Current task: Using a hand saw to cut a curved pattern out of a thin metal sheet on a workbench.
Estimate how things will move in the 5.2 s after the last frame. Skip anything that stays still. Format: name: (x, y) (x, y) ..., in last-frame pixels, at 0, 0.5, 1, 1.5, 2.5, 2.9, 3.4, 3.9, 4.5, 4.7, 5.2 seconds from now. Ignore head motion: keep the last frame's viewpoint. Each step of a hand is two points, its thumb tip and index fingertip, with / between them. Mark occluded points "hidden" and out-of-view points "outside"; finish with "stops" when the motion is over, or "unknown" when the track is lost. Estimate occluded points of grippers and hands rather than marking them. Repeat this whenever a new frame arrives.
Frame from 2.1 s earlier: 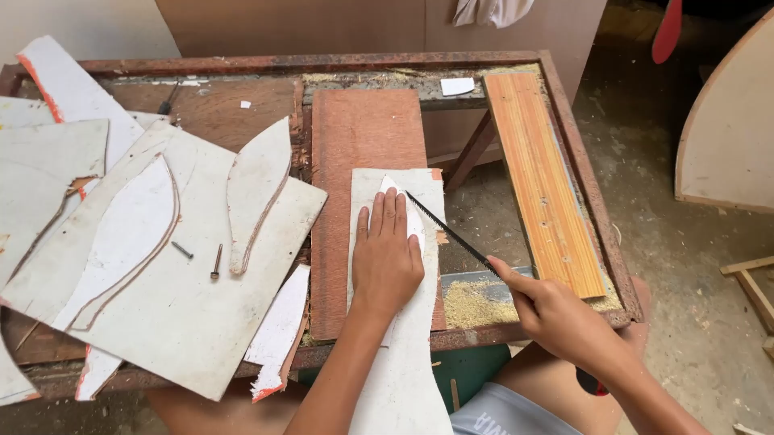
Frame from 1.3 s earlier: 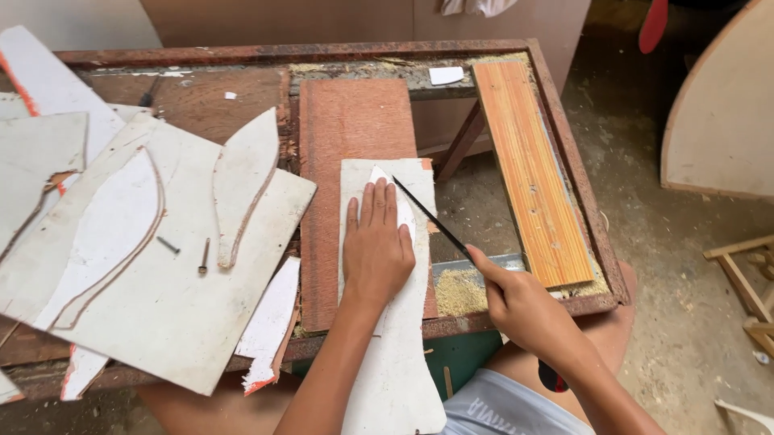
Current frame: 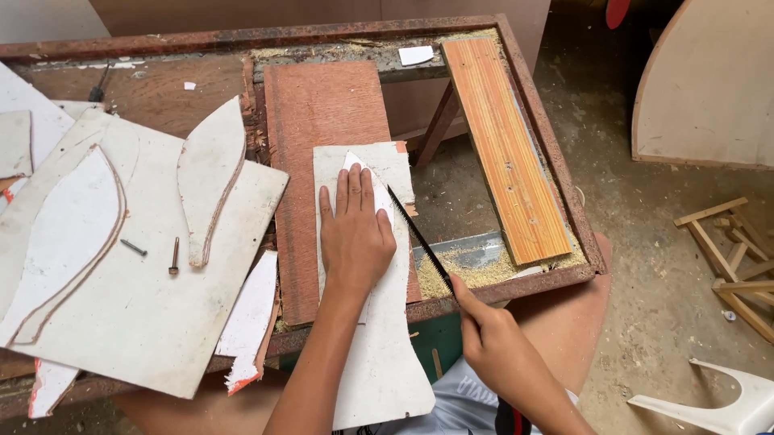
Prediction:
hand saw with red and black handle: (446, 278) (466, 310) (459, 328) (434, 347) (421, 216) (431, 225) (425, 222) (424, 225) (429, 254) (427, 256) (420, 269)
long off-white sheet with a curved edge: (376, 294) (376, 293) (378, 292) (381, 279) (368, 230) stops
white leaf-shaped template: (376, 209) (377, 207) (377, 207) (374, 198) (352, 186) stops
left hand: (384, 212)/(366, 169) (381, 210)/(365, 168) (381, 211)/(365, 169) (376, 197)/(358, 156) (355, 164)/(336, 129) stops
right hand: (468, 320)/(449, 273) (487, 355)/(471, 305) (442, 411)/(461, 377) (439, 392)/(447, 347) (445, 253)/(423, 212) (454, 259)/(432, 217) (448, 256)/(426, 214) (446, 258)/(425, 215) (455, 299)/(429, 247) (444, 298)/(430, 247) (435, 311)/(421, 261)

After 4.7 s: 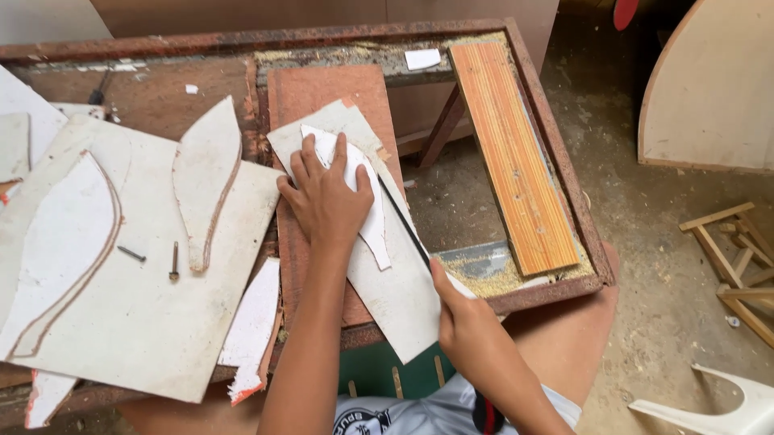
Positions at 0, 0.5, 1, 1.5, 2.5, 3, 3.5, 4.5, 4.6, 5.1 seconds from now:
hand saw with red and black handle: (431, 266) (424, 280) (430, 301) (428, 293) (438, 315) (433, 310) (436, 333) (433, 319) (437, 345) (448, 352)
right hand: (449, 310)/(434, 257) (439, 323)/(425, 271) (448, 349)/(432, 292) (441, 335)/(427, 287) (455, 358)/(440, 307) (443, 348)/(434, 300) (456, 381)/(440, 322) (449, 366)/(435, 312) (464, 403)/(441, 338) (476, 406)/(449, 343)

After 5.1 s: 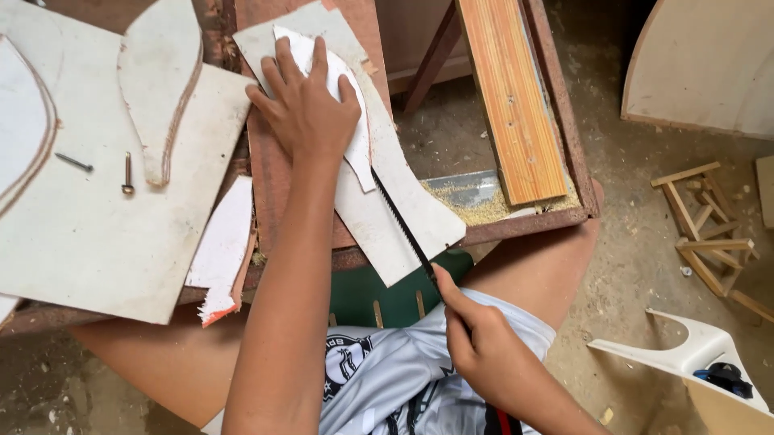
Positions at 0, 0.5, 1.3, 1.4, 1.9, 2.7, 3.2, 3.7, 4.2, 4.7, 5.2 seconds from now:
hand saw with red and black handle: (431, 273) (427, 257) (428, 256) (431, 273) (444, 273) (438, 258) (449, 283) (463, 301) (589, 207) (513, 175) (503, 149)
long off-white sheet with a curved edge: (359, 152) (356, 151) (355, 153) (355, 155) (358, 155) (357, 153) (356, 155) (359, 156) (354, 153) (358, 153) (356, 136)
white leaf-shaped template: (341, 103) (341, 101) (342, 104) (340, 104) (342, 102) (342, 102) (341, 105) (342, 106) (327, 96) (327, 97) (328, 81)
left hand: (340, 79)/(316, 38) (342, 79)/(316, 37) (342, 78)/(317, 35) (341, 78)/(317, 35) (344, 76)/(319, 34) (343, 75)/(319, 34) (343, 77)/(318, 34) (343, 78)/(317, 37) (337, 91)/(277, 24) (403, 268)/(425, 281) (385, 183)/(363, 131)
right hand: (457, 323)/(432, 265) (447, 296)/(430, 243) (448, 301)/(434, 245) (458, 324)/(434, 262) (471, 318)/(445, 263) (464, 309)/(442, 251) (476, 329)/(451, 273) (488, 339)/(464, 292) (601, 249)/(580, 220) (538, 195)/(520, 190) (517, 169)/(499, 160)

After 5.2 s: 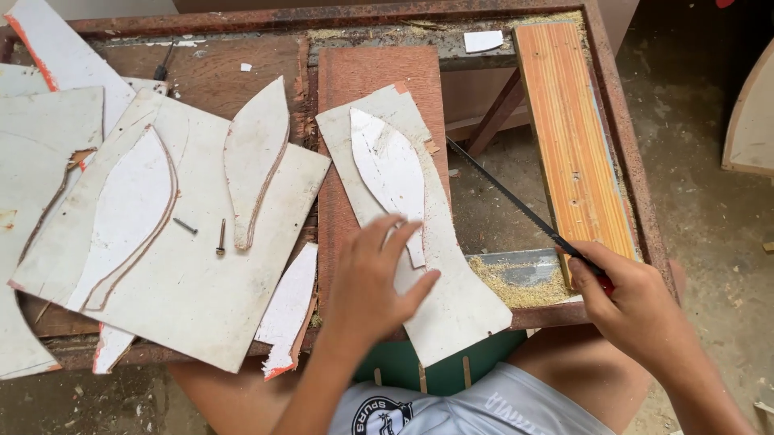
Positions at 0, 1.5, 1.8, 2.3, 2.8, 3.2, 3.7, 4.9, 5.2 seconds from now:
hand saw with red and black handle: (562, 243) (557, 234) (538, 301) (517, 313) (570, 271) (557, 243) (545, 241) (550, 249) (561, 250)
left hand: (437, 273)/(419, 223) (425, 266)/(417, 205) (429, 265)/(417, 206) (422, 264)/(417, 214) (411, 260)/(397, 232) (410, 263)/(389, 242) (410, 265)/(391, 242) (417, 272)/(397, 237) (418, 275)/(393, 243)
right hand: (577, 267)/(558, 252) (569, 255)/(560, 247) (548, 325)/(533, 290) (504, 332)/(510, 299) (569, 277)/(608, 287) (556, 245)/(594, 248) (545, 243)/(576, 240) (552, 249)/(580, 245) (566, 258)/(596, 248)

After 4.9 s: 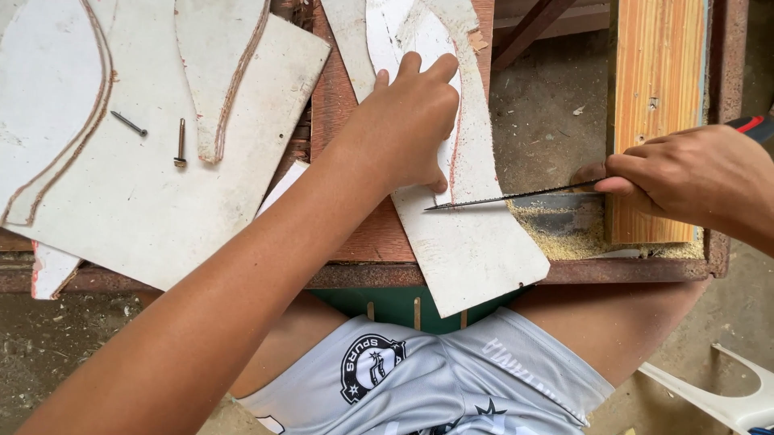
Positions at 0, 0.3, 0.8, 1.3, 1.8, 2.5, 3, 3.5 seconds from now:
hand saw with red and black handle: (599, 181) (606, 184) (733, 169) (607, 275) (568, 226) (503, 132) (500, 70) (508, 72)
long off-white sheet with a curved edge: (435, 145) (438, 146) (444, 134) (443, 138) (447, 144) (452, 136) (455, 142) (467, 135)
white leaf-shaped template: (414, 75) (417, 79) (418, 66) (416, 64) (427, 63) (426, 67) (428, 71) (434, 74)
left hand: (439, 196)/(419, 149) (438, 199)/(413, 156) (450, 190)/(421, 155) (434, 128)/(413, 139) (440, 130)/(445, 106) (440, 114)/(429, 94) (442, 117)/(421, 96) outside
right hand: (603, 182)/(637, 179) (612, 194)/(650, 185) (749, 178)/(771, 229) (602, 300)/(591, 277) (541, 237)/(551, 228) (483, 143)/(501, 164) (458, 94)/(491, 79) (473, 104)/(506, 100)

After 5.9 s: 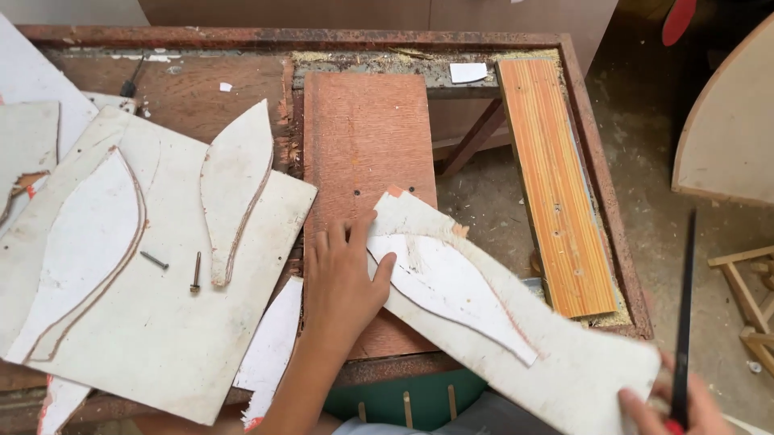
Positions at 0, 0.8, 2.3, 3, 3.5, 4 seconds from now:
hand saw with red and black handle: (682, 356) (541, 248) (472, 327) (456, 290) (447, 294) (458, 298)
long off-white sheet with a curved edge: (502, 317) (466, 235) (473, 241) (471, 245) (466, 244) (475, 246)
white leaf-shaped template: (447, 289) (449, 232) (433, 229) stops
left hand: (391, 257)/(372, 217) (381, 234)/(393, 219) (375, 237)/(421, 184) (368, 239)/(423, 185) (361, 240)/(413, 184) (367, 244)/(420, 189)
right hand: (623, 393)/(658, 352) (523, 261)/(526, 231) (512, 372)/(476, 315) (489, 325)/(444, 276) (488, 323)/(440, 284) (491, 314)/(447, 281)

